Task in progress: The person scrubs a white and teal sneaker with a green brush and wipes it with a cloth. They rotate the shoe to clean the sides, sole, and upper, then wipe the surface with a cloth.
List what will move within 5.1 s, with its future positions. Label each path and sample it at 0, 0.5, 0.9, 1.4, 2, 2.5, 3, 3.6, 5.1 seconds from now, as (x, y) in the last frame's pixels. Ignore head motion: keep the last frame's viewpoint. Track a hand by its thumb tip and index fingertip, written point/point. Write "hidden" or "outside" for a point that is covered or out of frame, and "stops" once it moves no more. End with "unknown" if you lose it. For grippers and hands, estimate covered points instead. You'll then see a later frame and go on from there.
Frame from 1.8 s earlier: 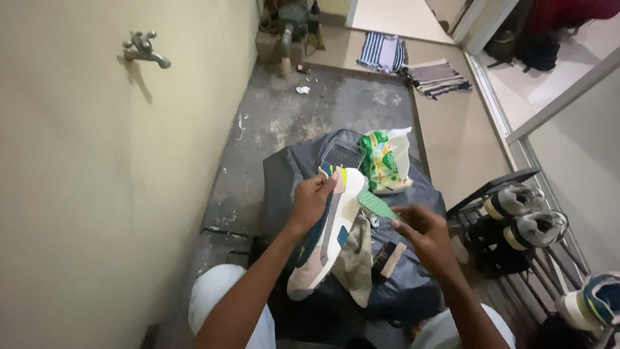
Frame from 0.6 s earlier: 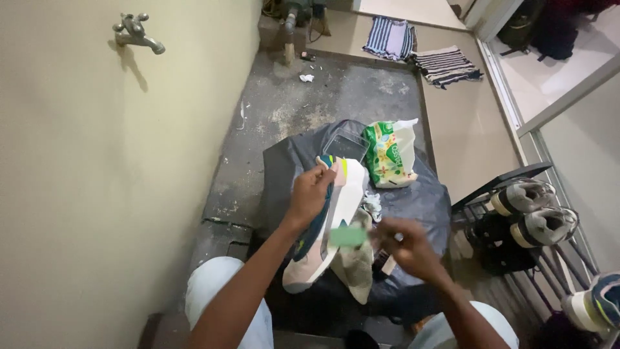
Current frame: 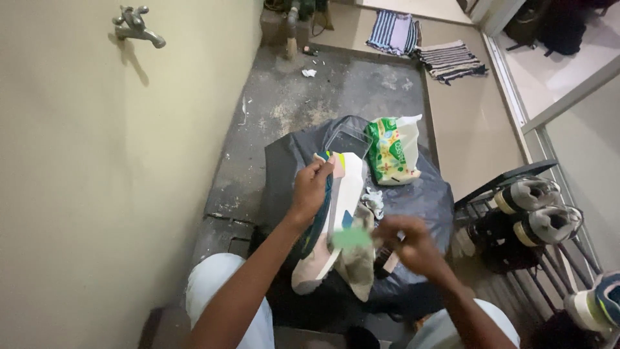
white, teal and pink sneaker: (328, 221) (328, 218) (330, 220) (328, 219) (326, 220) (327, 218) (330, 225) (329, 223) (300, 209)
green scrub brush: (363, 238) (373, 213) (373, 214) (363, 250) (366, 229) (368, 227) (391, 195) (387, 203) (410, 215)
beige cloth: (357, 259) (357, 259) (357, 259) (357, 259) (357, 259) (357, 259) (357, 259) (357, 259) (352, 246)
left hand: (331, 160)/(330, 176) (331, 160)/(329, 179) (332, 162)/(329, 181) (330, 160)/(329, 178) (330, 159)/(328, 180) (333, 160)/(330, 180) (348, 171)/(340, 189) (349, 175)/(343, 188) (299, 155)/(298, 174)
right hand: (374, 236)/(374, 238) (384, 220)/(389, 225) (380, 217)/(386, 223) (370, 246)/(373, 243) (381, 226)/(380, 236) (376, 225)/(383, 238) (406, 206)/(400, 213) (401, 210)/(402, 219) (323, 242)/(330, 223)

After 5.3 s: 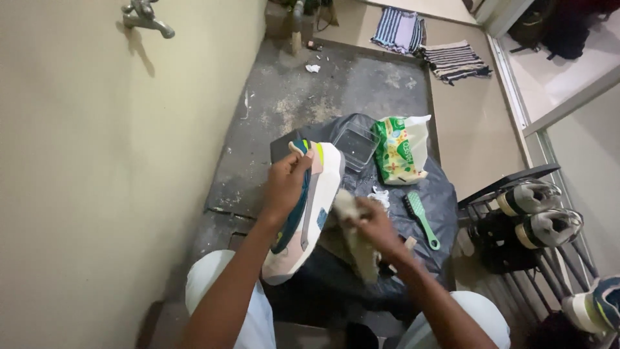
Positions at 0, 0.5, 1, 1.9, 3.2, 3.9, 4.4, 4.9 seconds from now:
white, teal and pink sneaker: (306, 210) (322, 228) (315, 220) (321, 226) (323, 221) (324, 215) (324, 213) (331, 225)
beige cloth: (356, 236) (366, 225) (356, 206) (355, 216) (355, 238) (353, 238) (354, 239) (362, 243)
left hand: (309, 157)/(309, 175) (344, 181)/(336, 196) (329, 159)/(325, 179) (342, 166)/(337, 186) (331, 161)/(315, 183) (326, 158)/(323, 175) (324, 153)/(322, 177) (342, 167)/(336, 188)
right hand: (345, 222)/(349, 205) (370, 195)/(364, 171) (339, 229)/(330, 215) (362, 207)/(362, 181) (340, 245)/(342, 244) (351, 233)/(344, 220) (350, 231)/(342, 218) (362, 219)/(354, 208)

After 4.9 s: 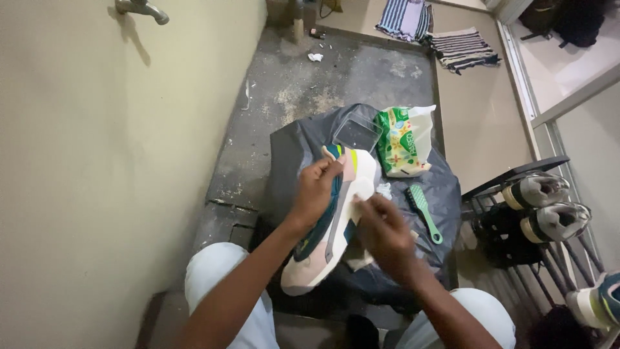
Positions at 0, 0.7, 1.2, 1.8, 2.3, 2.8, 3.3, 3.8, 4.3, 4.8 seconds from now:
white, teal and pink sneaker: (330, 219) (334, 216) (339, 220) (331, 210) (382, 246) (396, 193) (384, 217) (366, 223) (354, 195) (339, 167)
beige cloth: (362, 238) (361, 244) (379, 236) (362, 234) (355, 263) stops
left hand: (342, 159)/(336, 181) (344, 166)/(330, 185) (360, 183)/(351, 198) (345, 147)/(338, 172) (446, 151)/(408, 180) (271, 265)/(313, 204) (336, 275)/(439, 265) (323, 272)/(370, 228) (333, 226)/(371, 204) (369, 226)/(304, 173)
right hand: (362, 213)/(354, 202) (361, 238)/(360, 219) (406, 191)/(404, 183) (378, 203)/(381, 180) (456, 233)/(432, 239) (460, 230)/(405, 201) (410, 210)/(377, 186) outside/(485, 303) (351, 325)/(422, 316) (422, 277)/(436, 239)

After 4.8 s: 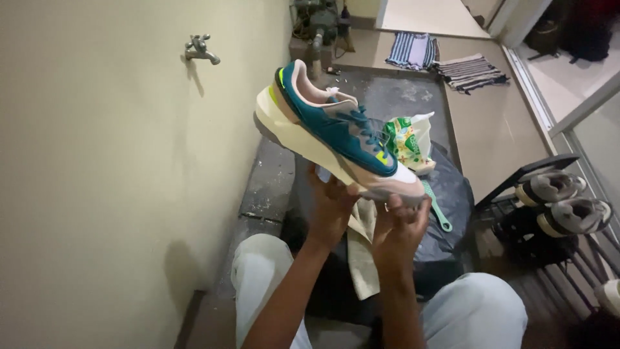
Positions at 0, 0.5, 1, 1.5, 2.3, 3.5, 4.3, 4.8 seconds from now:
white, teal and pink sneaker: (337, 138) (360, 141) (356, 152) (338, 153) (297, 145) (288, 139) (294, 140) (306, 145)
green scrub brush: (437, 207) hidden hidden hidden (419, 171) (380, 139) (406, 141) (361, 171)
left hand: (366, 188)/(315, 155) (304, 162)/(284, 131) (306, 173)/(296, 151) (307, 162)/(277, 159) (267, 155)/(242, 167) (261, 149)/(238, 164) (264, 149)/(243, 162) (280, 150)/(250, 160)
right hand: (392, 193)/(409, 179) (447, 173)/(429, 160) (419, 176)/(422, 158) (408, 181)/(409, 167) (419, 189)/(422, 182) (384, 149)/(387, 131) (410, 161)/(409, 143) (371, 195)/(367, 176)

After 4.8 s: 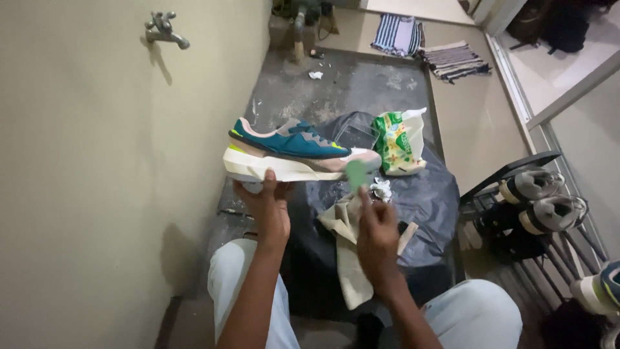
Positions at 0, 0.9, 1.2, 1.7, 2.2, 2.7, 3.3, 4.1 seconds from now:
white, teal and pink sneaker: (296, 152) (295, 152) (297, 155) (304, 156) (309, 159) (301, 164) (311, 193) (365, 243)
green scrub brush: (359, 184) (364, 186) (360, 191) (388, 186) (360, 199) (387, 207) (402, 248) (437, 307)
left hand: (268, 162)/(231, 168) (268, 165)/(230, 172) (272, 173)/(241, 165) (277, 176)/(249, 166) (281, 178)/(253, 168) (256, 178)/(269, 158) (278, 181)/(296, 169) (368, 260)/(357, 218)
right hand: (369, 209)/(365, 188) (372, 214)/(370, 191) (370, 219)/(370, 198) (384, 218)/(388, 193) (368, 229)/(370, 204) (379, 239)/(390, 216) (390, 258)/(385, 270) (395, 287)/(407, 282)

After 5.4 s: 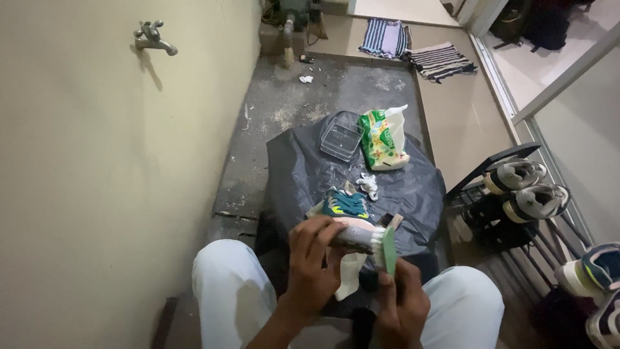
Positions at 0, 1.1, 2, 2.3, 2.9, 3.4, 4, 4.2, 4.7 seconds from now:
white, teal and pink sneaker: (347, 221) (341, 216) (336, 217) (334, 214) (333, 216) (327, 212) (321, 211) stops
green scrub brush: (387, 260) (379, 260) (372, 261) (373, 262) (370, 263) (367, 256) (358, 243) (366, 243) (358, 238)
left hand: (338, 241)/(341, 223) (333, 234)/(335, 218) (330, 234)/(330, 218) (325, 235)/(325, 219) (312, 234)/(322, 220) (307, 233)/(314, 216) (299, 234)/(299, 211) (300, 226)/(295, 209) (288, 227)/(287, 207)
right hand: (386, 274)/(388, 260) (376, 279)/(379, 264) (368, 276)/(373, 262) (368, 280)/(374, 265) (367, 277)/(368, 268) (366, 272)/(366, 263) (357, 257)/(355, 253) (364, 258)/(365, 249) (356, 255)/(357, 245)

